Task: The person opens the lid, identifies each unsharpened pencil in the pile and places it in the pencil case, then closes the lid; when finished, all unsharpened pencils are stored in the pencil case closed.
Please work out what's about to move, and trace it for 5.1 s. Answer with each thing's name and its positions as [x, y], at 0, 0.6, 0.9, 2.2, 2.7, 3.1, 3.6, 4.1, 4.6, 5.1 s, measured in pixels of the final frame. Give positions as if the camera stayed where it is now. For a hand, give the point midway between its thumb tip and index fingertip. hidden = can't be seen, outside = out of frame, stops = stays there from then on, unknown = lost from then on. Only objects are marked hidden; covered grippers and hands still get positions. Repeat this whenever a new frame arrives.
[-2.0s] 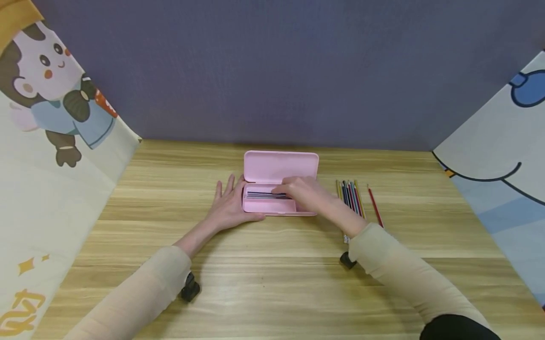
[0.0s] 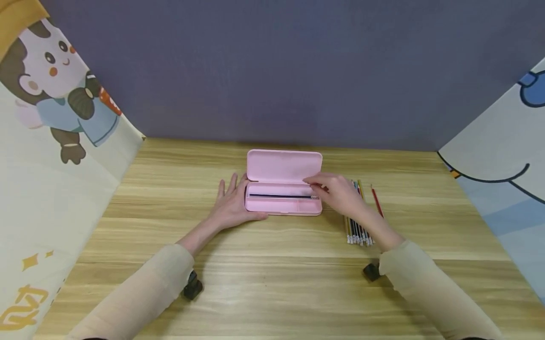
yellow pencil: [366, 210] [366, 210] [366, 210] [366, 210] [367, 212] [367, 211] [367, 211] [369, 209] [371, 202] [371, 192]
right hand: [310, 185] [343, 176] [354, 182] [368, 197] [369, 199] [369, 200] [370, 201] [372, 200] [375, 193] [373, 183]

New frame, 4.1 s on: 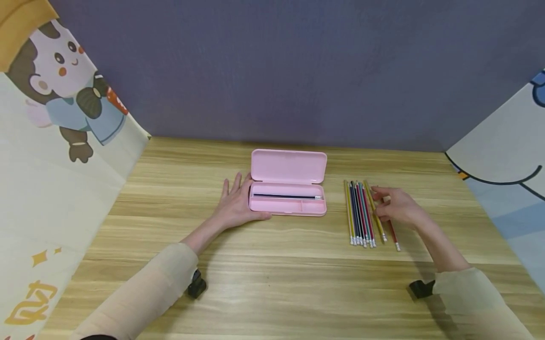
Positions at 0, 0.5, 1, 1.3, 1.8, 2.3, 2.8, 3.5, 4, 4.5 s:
yellow pencil: [375, 211] [377, 203] [376, 193] [372, 186] [359, 168] [338, 158] [315, 154] [294, 169] [290, 182] [288, 189]
right hand: [377, 202] [381, 194] [379, 184] [377, 177] [362, 162] [342, 152] [318, 150] [295, 166] [288, 182] [285, 188]

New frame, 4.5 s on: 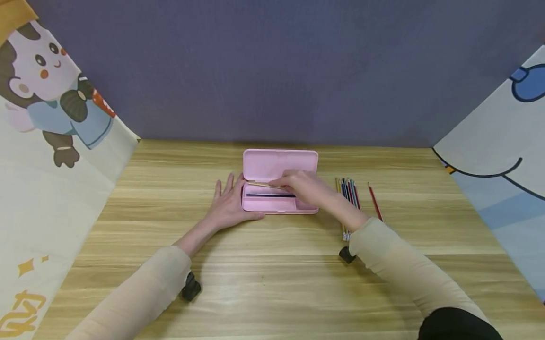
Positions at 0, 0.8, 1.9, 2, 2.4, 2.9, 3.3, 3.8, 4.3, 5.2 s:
right hand: [278, 187] [278, 190] [287, 187] [287, 187] [292, 185] [312, 180] [326, 178] [339, 179] [353, 184] [360, 195]

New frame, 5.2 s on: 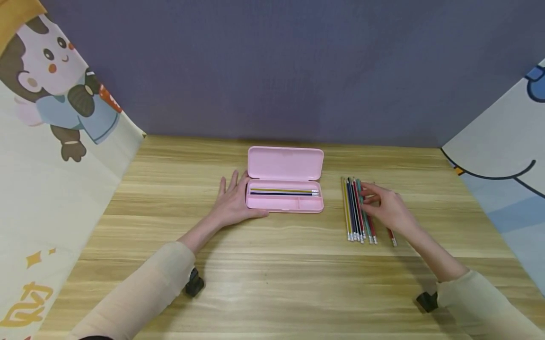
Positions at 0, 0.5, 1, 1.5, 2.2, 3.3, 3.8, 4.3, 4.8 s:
teal pencil: [364, 211] [365, 212] [365, 211] [366, 211] [367, 210] [370, 207] [371, 197] [371, 189] [366, 175]
right hand: [365, 195] [365, 198] [366, 200] [366, 200] [368, 200] [372, 197] [375, 189] [374, 181] [369, 167]

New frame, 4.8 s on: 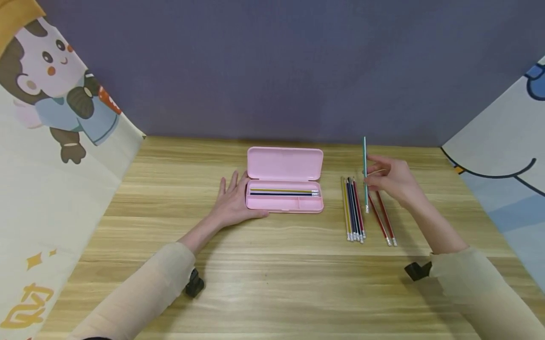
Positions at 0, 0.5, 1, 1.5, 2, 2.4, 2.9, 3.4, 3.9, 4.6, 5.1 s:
teal pencil: [365, 175] [354, 160] [339, 150] [320, 146] [304, 151] [293, 162] [288, 176] [285, 181] [284, 185] stops
right hand: [369, 167] [359, 153] [343, 143] [323, 140] [306, 147] [293, 159] [285, 175] [283, 181] [282, 184] [286, 185] [289, 182]

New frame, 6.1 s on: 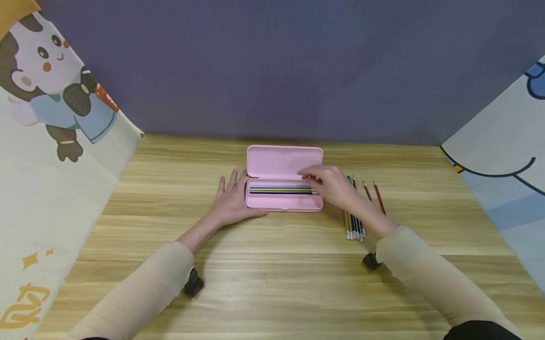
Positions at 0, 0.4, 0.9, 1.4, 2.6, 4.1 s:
yellow pencil: [346, 217] [346, 217] [346, 217] [346, 217] [346, 208] [342, 207]
right hand: [304, 177] [324, 173] [339, 175] [346, 185] [345, 195] [343, 198]

